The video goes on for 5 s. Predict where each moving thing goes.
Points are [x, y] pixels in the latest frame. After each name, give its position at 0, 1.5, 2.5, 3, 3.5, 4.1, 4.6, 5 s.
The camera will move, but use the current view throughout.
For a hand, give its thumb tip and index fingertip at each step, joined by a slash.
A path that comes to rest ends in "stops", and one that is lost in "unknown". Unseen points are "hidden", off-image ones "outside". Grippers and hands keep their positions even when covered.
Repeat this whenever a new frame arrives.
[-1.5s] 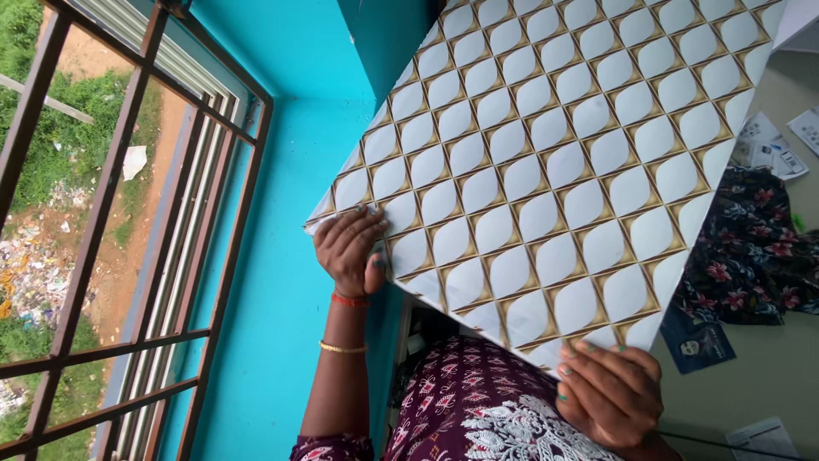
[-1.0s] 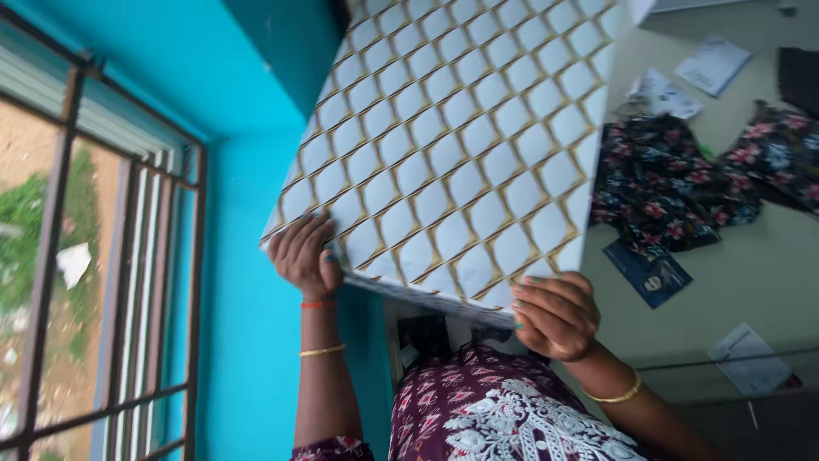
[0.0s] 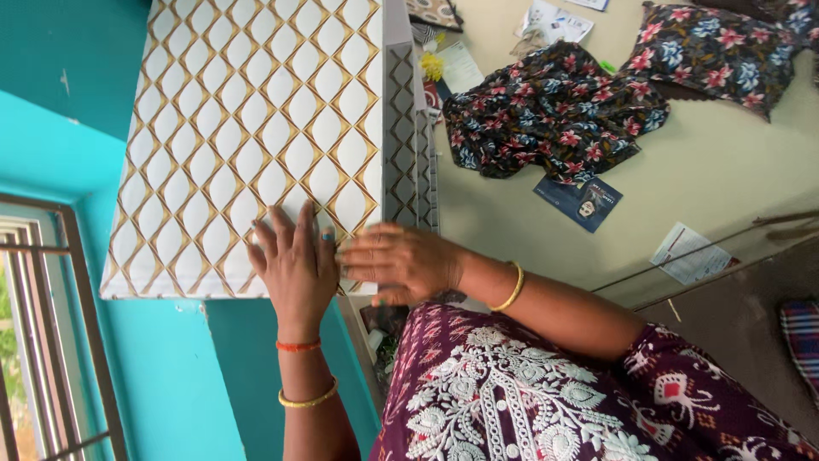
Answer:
white shelf cabinet with gold lattice pattern: [262, 109] [301, 165] [296, 100] [300, 85] [276, 84] [272, 108] [287, 90] [294, 75]
left hand: [324, 232]/[300, 203] [291, 281]/[277, 261] [435, 92]/[382, 60] [369, 49]/[348, 21] [383, 45]/[366, 42] [386, 52]/[369, 47] outside/[372, 33] outside/[361, 19]
right hand: [374, 304]/[346, 274] [404, 178]/[374, 192] [417, 40]/[392, 33] outside outside outside outside outside

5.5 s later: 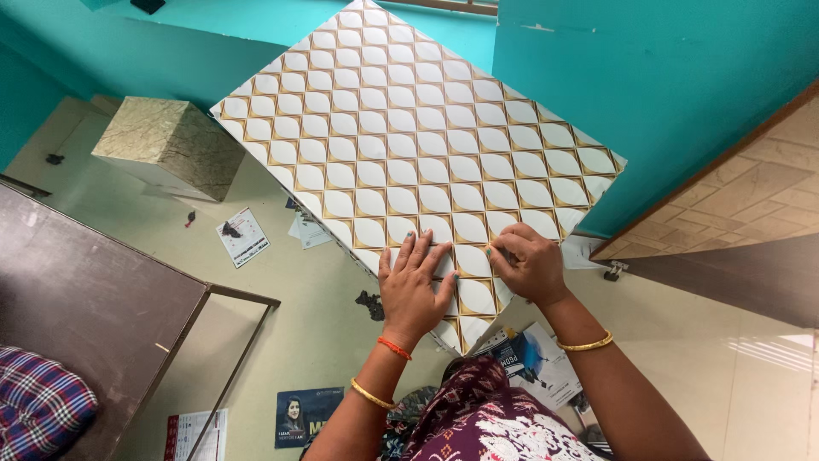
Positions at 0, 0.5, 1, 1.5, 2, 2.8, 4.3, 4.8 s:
white shelf cabinet with gold lattice pattern: [412, 154] [409, 154] [401, 146] [408, 149] [408, 170] [411, 176] [416, 170] [421, 164]
left hand: [454, 273]/[448, 243] [452, 277]/[444, 246] [445, 278]/[439, 246] [438, 274]/[436, 254] [468, 330]/[443, 298] [460, 342]/[447, 326] [469, 362]/[481, 366] [486, 351]/[488, 352]
right hand: [492, 250]/[496, 246] [490, 249]/[496, 248] [488, 246]/[491, 245] [485, 253]/[492, 251] [545, 216]/[537, 209] [554, 227]/[548, 220] [591, 229]/[581, 229] [594, 224]/[581, 221]

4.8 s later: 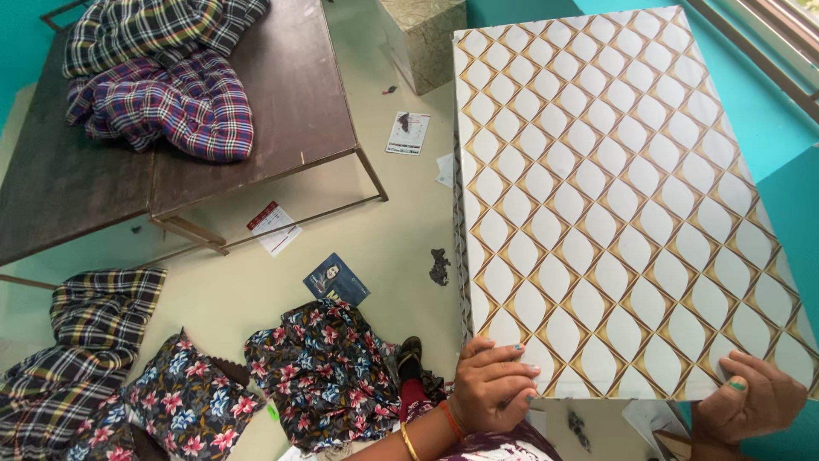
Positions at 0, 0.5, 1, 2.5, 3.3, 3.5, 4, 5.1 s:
white shelf cabinet with gold lattice pattern: [612, 192] [610, 199] [614, 222] [613, 268] [585, 266] [586, 255] [585, 253] [625, 268]
left hand: [528, 385]/[529, 388] [533, 395]/[531, 393] [535, 432]/[528, 414] outside outside outside outside outside
right hand: [737, 387]/[723, 372] [731, 379]/[716, 368] [757, 398]/[732, 389] outside/[720, 434] [739, 434]/[700, 423] [729, 432]/[695, 418] [724, 417]/[697, 408] [807, 407]/[776, 395]

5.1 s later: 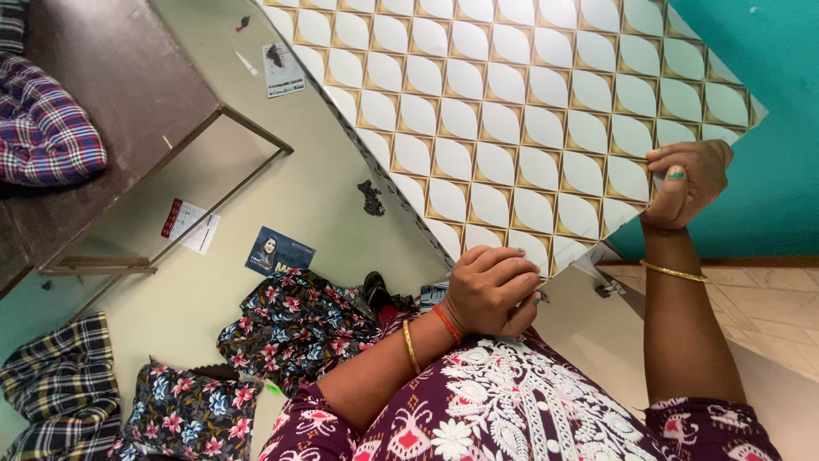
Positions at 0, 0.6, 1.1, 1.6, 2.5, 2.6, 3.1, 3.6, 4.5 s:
white shelf cabinet with gold lattice pattern: [505, 83] [503, 95] [526, 129] [517, 82] [542, 62] [540, 61] [546, 53] [523, 22] outside
left hand: [534, 291]/[533, 279] [547, 303]/[545, 282] [481, 197]/[491, 155] [486, 185]/[488, 128] [461, 191]/[484, 129] [450, 196]/[481, 138] [389, 1]/outside [386, 10]/outside [354, 26]/[362, 12]
right hand: [675, 162]/[653, 164] [701, 159]/[676, 166] [559, 272]/[580, 248] [528, 250]/[565, 209] [539, 257]/[595, 219] [565, 255]/[615, 224] [607, 201]/[650, 196] [535, 161]/[559, 144] [397, 53]/[440, 31]

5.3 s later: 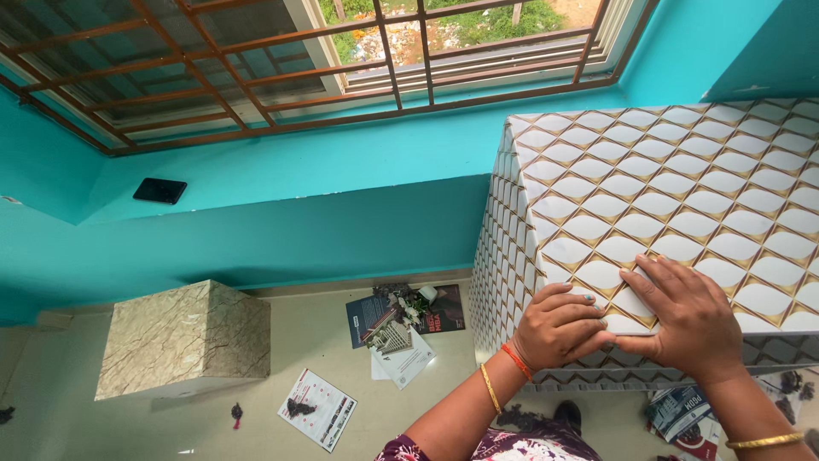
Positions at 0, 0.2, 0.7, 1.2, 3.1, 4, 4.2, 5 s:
white shelf cabinet with gold lattice pattern: [672, 224] [672, 221] [698, 229] [691, 228] [668, 237] [657, 241] [651, 235] [676, 248]
left hand: [609, 335]/[599, 325] [611, 337]/[599, 328] [594, 324]/[589, 321] [592, 336]/[592, 279] [593, 327]/[602, 296] [577, 344]/[576, 311] [575, 337]/[576, 308] [554, 326]/[554, 301]
right hand: [608, 346]/[624, 273] [605, 344]/[626, 271] [599, 329]/[629, 293] [785, 296]/[815, 265] [712, 323]/[763, 294] [615, 313]/[609, 300] [613, 309]/[607, 294] [580, 306]/[585, 293]

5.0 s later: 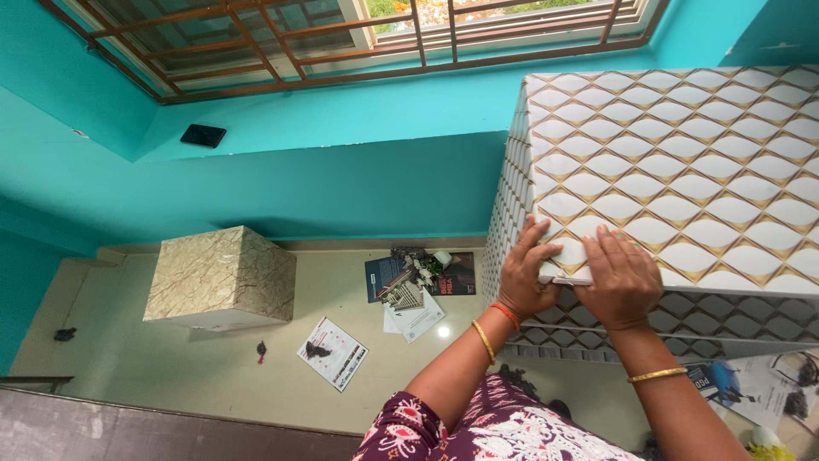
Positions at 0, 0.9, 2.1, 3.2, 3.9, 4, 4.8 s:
white shelf cabinet with gold lattice pattern: [685, 192] [713, 189] [715, 189] [688, 187] [678, 176] [678, 181] [709, 191]
left hand: [556, 272]/[557, 246] [616, 277]/[640, 233] [637, 268]/[649, 243] [555, 266]/[577, 242] [557, 253]/[569, 246] [554, 255]/[567, 248] [543, 259]/[559, 242]
right hand: [582, 252]/[588, 238] [802, 272]/[788, 238] outside [642, 273]/[640, 237] [634, 257]/[635, 230] [629, 255]/[636, 232] [637, 258]/[633, 230]

